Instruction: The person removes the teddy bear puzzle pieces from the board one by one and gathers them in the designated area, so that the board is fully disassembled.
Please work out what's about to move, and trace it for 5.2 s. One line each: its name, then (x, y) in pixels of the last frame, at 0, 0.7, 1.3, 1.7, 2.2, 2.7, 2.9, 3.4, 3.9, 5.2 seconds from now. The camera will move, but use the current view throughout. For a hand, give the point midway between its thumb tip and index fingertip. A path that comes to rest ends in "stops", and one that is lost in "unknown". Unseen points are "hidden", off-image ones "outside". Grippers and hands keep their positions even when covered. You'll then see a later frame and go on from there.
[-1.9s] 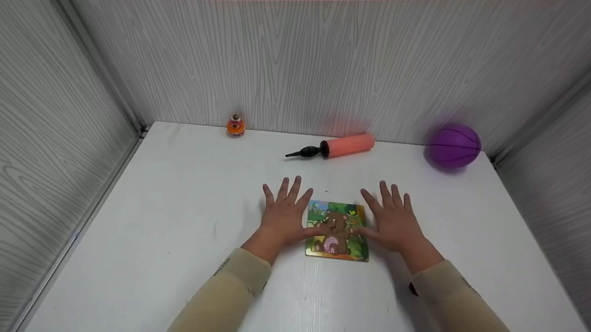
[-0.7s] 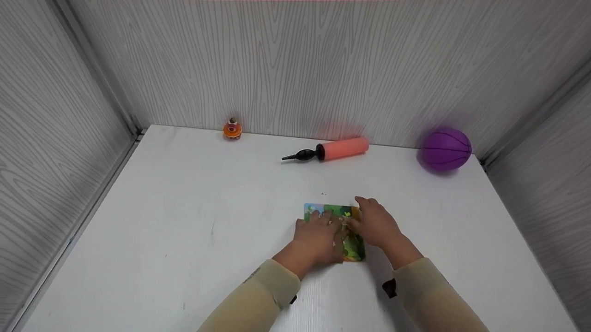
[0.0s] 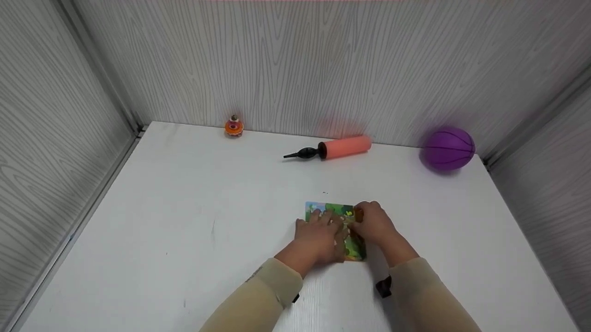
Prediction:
green puzzle piece with yellow butterfly: (348, 213) (349, 214) (350, 214) (350, 213) (351, 214) (370, 207) (374, 207) (377, 199) stops
right hand: (349, 212) (349, 214) (351, 212) (353, 212) (351, 213) (370, 203) (374, 202) (377, 195) (374, 195) (345, 206)

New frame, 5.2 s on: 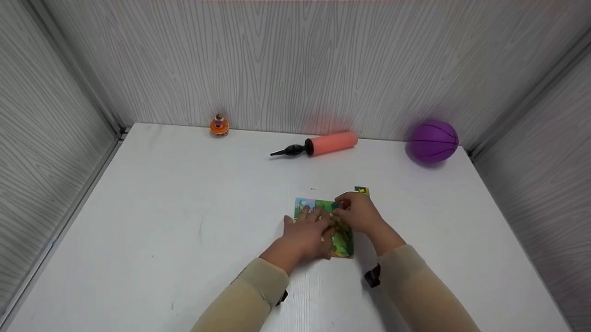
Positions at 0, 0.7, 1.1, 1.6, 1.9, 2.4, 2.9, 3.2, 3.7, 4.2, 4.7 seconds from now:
green and brown puzzle piece with bear's head: (323, 206) (323, 208) (324, 209) (324, 208) (324, 208) (339, 193) (383, 177) (390, 190) stops
left hand: (329, 227) (312, 219) (312, 219) unknown
right hand: (332, 201) (327, 209) (328, 209) (328, 207) (325, 206) (344, 190) (384, 175) (392, 186) (391, 190) (390, 189) (395, 188)

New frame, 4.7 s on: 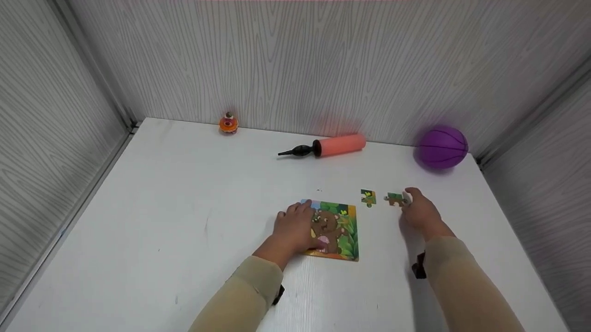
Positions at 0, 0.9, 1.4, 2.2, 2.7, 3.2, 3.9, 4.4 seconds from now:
blue and green corner puzzle piece: (314, 207) (314, 207) (314, 207) (312, 209) (311, 211) (310, 211) (309, 213) (357, 197)
right hand: (402, 192) (324, 206) (312, 212) (314, 210) (313, 207) (310, 214) (309, 217) (358, 193)

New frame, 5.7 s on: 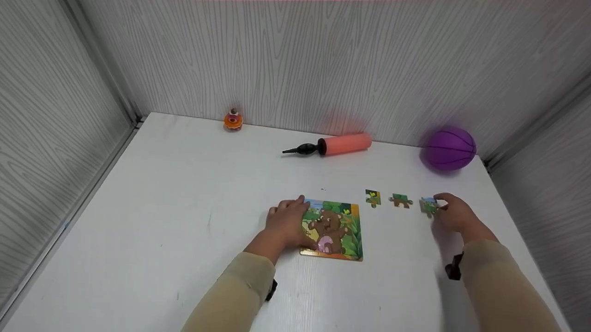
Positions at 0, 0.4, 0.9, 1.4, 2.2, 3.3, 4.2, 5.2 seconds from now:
leafy puzzle piece with bear's paw: (346, 229) (346, 229) (346, 229) (346, 229) (346, 229) (348, 228) (348, 226) (424, 201)
left hand: (311, 219) (312, 218) (311, 219) (311, 218) (313, 220) (332, 230) stops
right hand: (433, 198) (431, 197) (431, 196) (419, 189) (348, 224) (348, 226) (349, 222) (425, 197)

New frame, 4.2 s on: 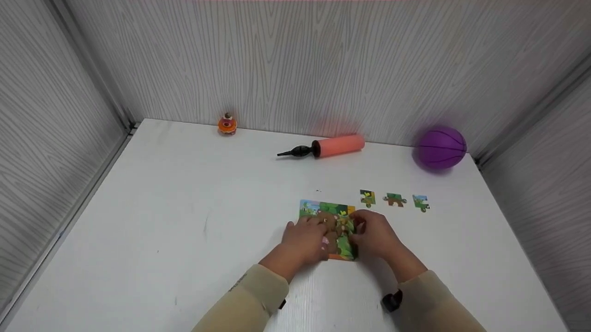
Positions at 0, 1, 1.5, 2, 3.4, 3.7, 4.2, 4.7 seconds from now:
leafy puzzle piece with bear's paw: (344, 226) (417, 200) (445, 201) stops
right hand: (344, 222) (418, 196) (447, 195) (446, 197) (449, 198) (446, 200) (415, 201) (335, 223)

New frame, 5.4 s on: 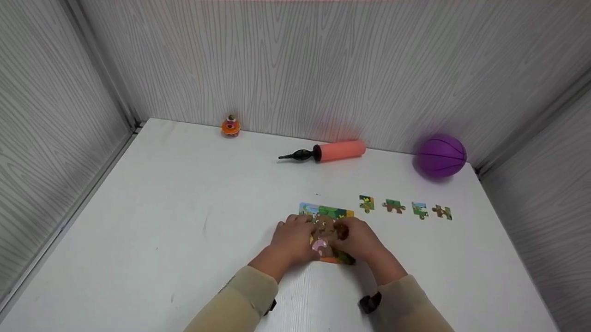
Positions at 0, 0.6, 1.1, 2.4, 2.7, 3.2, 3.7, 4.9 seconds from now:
brown puzzle piece with bear's body: (326, 230) (328, 230) (329, 230) (369, 227) stops
left hand: (316, 235) (315, 236) (315, 234) (313, 234) (313, 234) (313, 234) (314, 233) (305, 229)
right hand: (327, 230) (329, 230) (329, 227) (371, 224) (371, 227) (370, 227) (373, 225) (312, 222)

